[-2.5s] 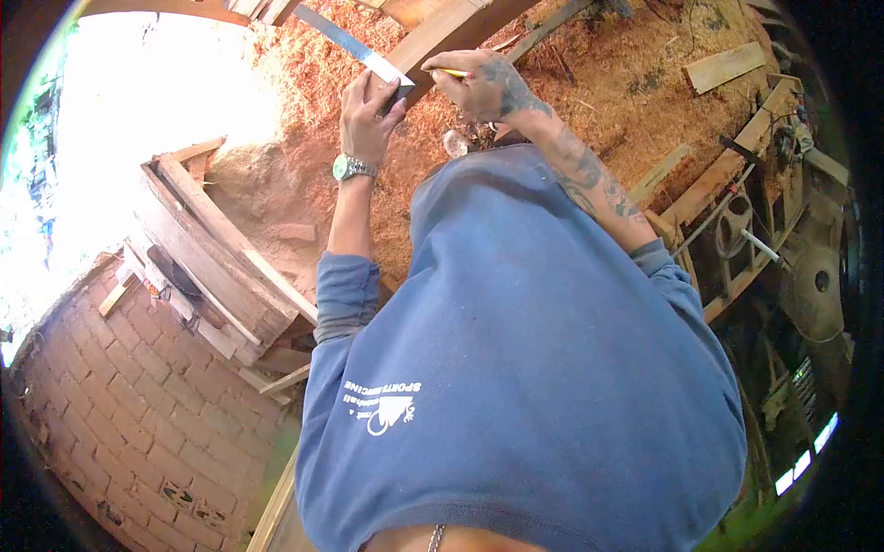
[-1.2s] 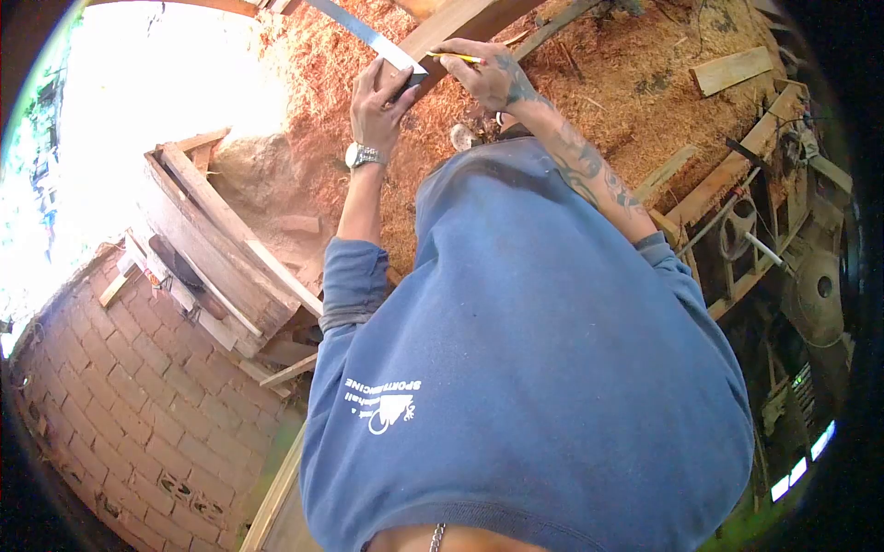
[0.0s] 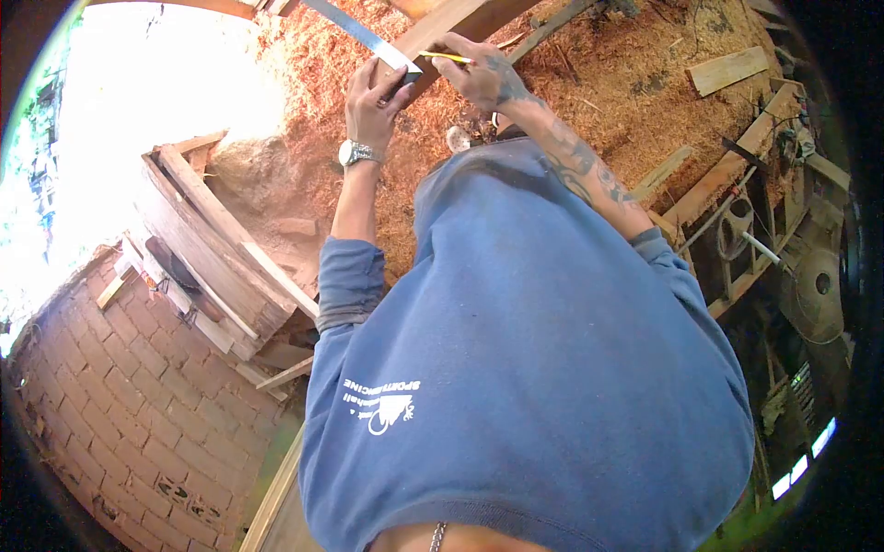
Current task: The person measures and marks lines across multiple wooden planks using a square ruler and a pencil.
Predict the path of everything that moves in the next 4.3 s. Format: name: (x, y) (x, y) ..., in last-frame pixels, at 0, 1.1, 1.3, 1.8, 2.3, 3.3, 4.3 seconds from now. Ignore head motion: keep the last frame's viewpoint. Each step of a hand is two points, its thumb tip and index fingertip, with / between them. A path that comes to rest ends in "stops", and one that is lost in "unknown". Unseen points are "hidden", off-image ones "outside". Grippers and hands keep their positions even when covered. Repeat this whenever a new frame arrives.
yellow pencil: (447, 57) (444, 67) (436, 70) (439, 65) (449, 56) (437, 64) (421, 51)
right hand: (438, 59)/(432, 46) (436, 65)/(430, 55) (430, 69)/(426, 63) (431, 64)/(425, 58) (438, 58)/(431, 47) (426, 65)/(418, 57) (408, 54)/(403, 48)

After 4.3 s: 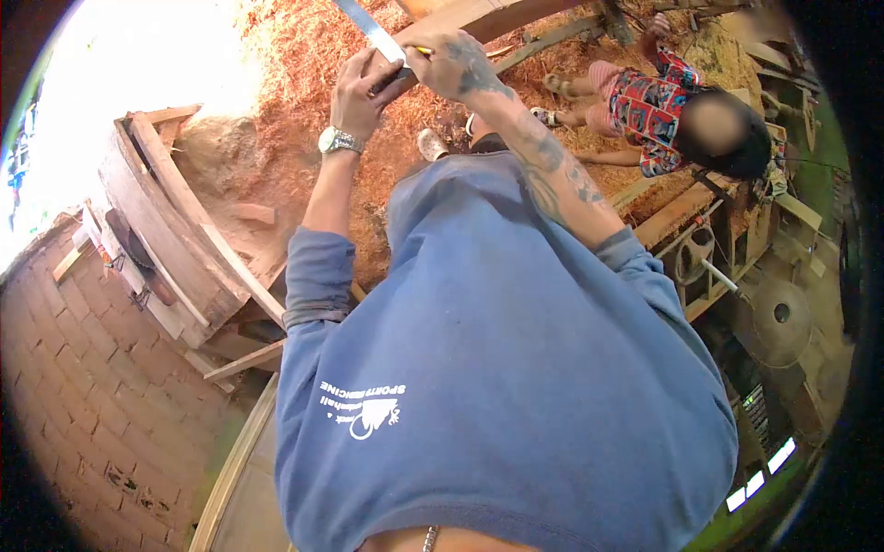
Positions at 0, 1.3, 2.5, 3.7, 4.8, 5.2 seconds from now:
steel try square with black handle: (372, 29) (323, 17) (339, 81) stops
yellow pencil: (421, 50) (440, 42) outside outside stops
left hand: (402, 83)/(400, 62) (332, 27)/(339, 46) (342, 78)/(332, 89) stops
right hand: (409, 50)/(404, 44) (425, 42)/(423, 42) (420, 16)/(421, 14) (423, 16)/(426, 17) stops

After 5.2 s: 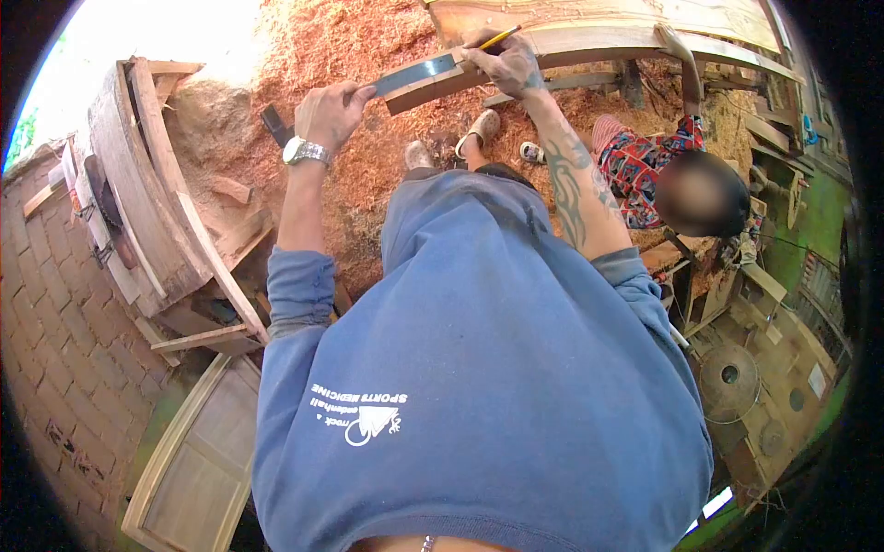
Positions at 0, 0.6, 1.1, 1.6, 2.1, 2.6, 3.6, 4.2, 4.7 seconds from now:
yellow pencil: (495, 40) (496, 39) (586, 67) (517, 64) (452, 49) (455, 45) (502, 35) (501, 52) (492, 53)
left hand: (374, 90)/(358, 96) (376, 87)/(355, 98) (375, 89)/(356, 99) (374, 88)/(355, 97) (374, 90)/(357, 96) (412, 75)/(385, 67) (406, 79)/(394, 67) stops
right hand: (466, 53)/(465, 53) (467, 53)/(467, 53) (560, 56)/(558, 55) (505, 66)/(509, 62) (451, 60)/(452, 49) (451, 56)/(455, 47) (474, 35)/(472, 44) (470, 61)/(469, 55) (465, 63)/(462, 56)

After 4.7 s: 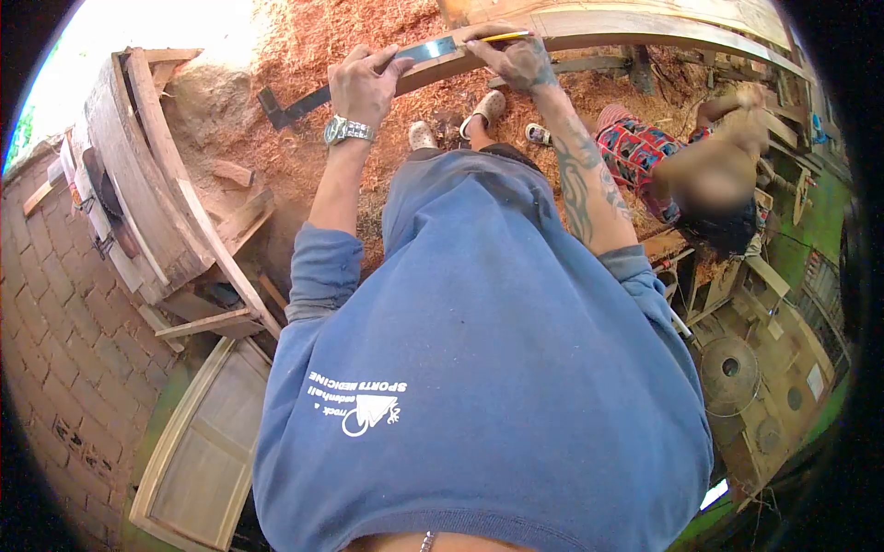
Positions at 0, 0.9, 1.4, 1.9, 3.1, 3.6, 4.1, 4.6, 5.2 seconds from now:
steel try square with black handle: (366, 75) (396, 82) (442, 15) (437, 4) (436, 21) (435, 16) stops
yellow pencil: (500, 37) (462, 108) (478, 64) (489, 62) (485, 64) (517, 56) (488, 66) (497, 72) (496, 80)
left hand: (409, 61)/(395, 50) (407, 23)/(393, 49) (460, 67)/(438, 26) (456, 88)/(461, 57) (452, 88)/(451, 61) stops
right hand: (471, 48)/(468, 40) (448, 109)/(438, 122) (448, 68)/(439, 77) (452, 70)/(451, 76) (455, 66)/(451, 70) (495, 44)/(492, 59) (469, 56)/(469, 49) (479, 59)/(473, 54) (483, 73)/(482, 76)

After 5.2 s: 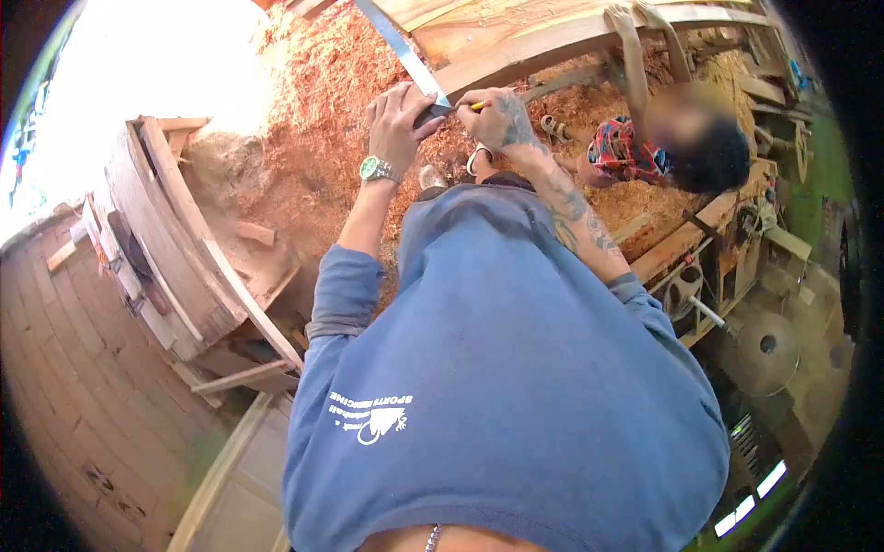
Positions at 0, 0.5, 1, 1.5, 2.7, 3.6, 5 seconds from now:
steel try square with black handle: (409, 58) (431, 70) (731, 154) (777, 280) (802, 131) hidden hidden
left hand: (440, 123)/(432, 98) (443, 113)/(418, 81) (452, 49)/(441, 42) (750, 45)/(746, 38) (788, 86)/(783, 84) unknown
right hand: (461, 102)/(462, 106) (452, 105)/(449, 122) (716, 228)/(707, 217) (758, 307)/(752, 306) (800, 146)/(797, 144) unknown

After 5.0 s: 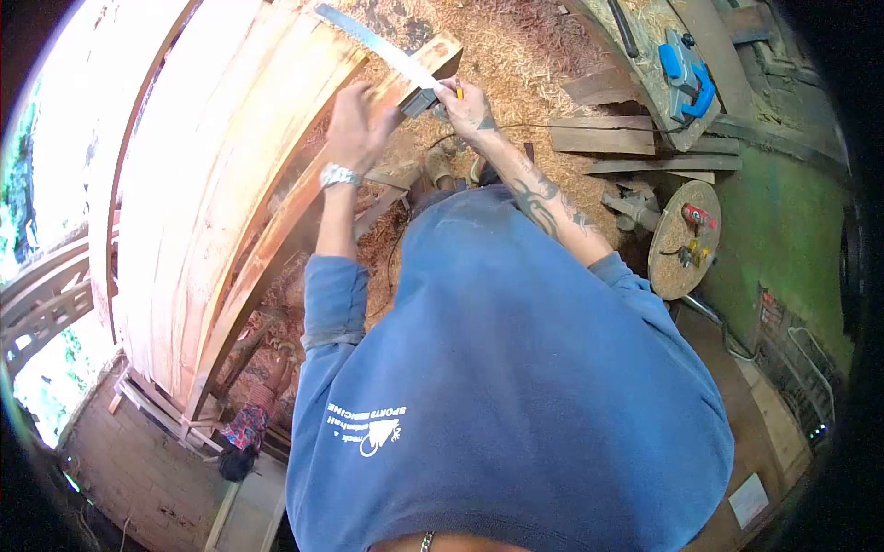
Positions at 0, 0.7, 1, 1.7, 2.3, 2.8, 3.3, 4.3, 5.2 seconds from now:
steel try square with black handle: (391, 55) (396, 43) (394, 45) (400, 45) (398, 44) (396, 45) (425, 56) (423, 153) (327, 114)
yellow pencil: (460, 94) (455, 85) (455, 87) (475, 64) (453, 52) (461, 55) hidden hidden (387, 145)
left hand: (393, 108)/(368, 88) (428, 100)/(428, 74) (430, 102)/(429, 76) (432, 102)/(431, 76) (431, 101)/(430, 75) (432, 101)/(428, 76) (366, 88)/(371, 79) (473, 221)/(457, 201) (361, 168)/(356, 143)
right hand: (436, 86)/(432, 85) (434, 79)/(434, 86) (435, 81)/(432, 86) (460, 55)/(451, 54) (434, 51)/(428, 45) (437, 58)/(430, 54) (454, 79)/(449, 79) (471, 195)/(461, 192) (365, 156)/(366, 153)

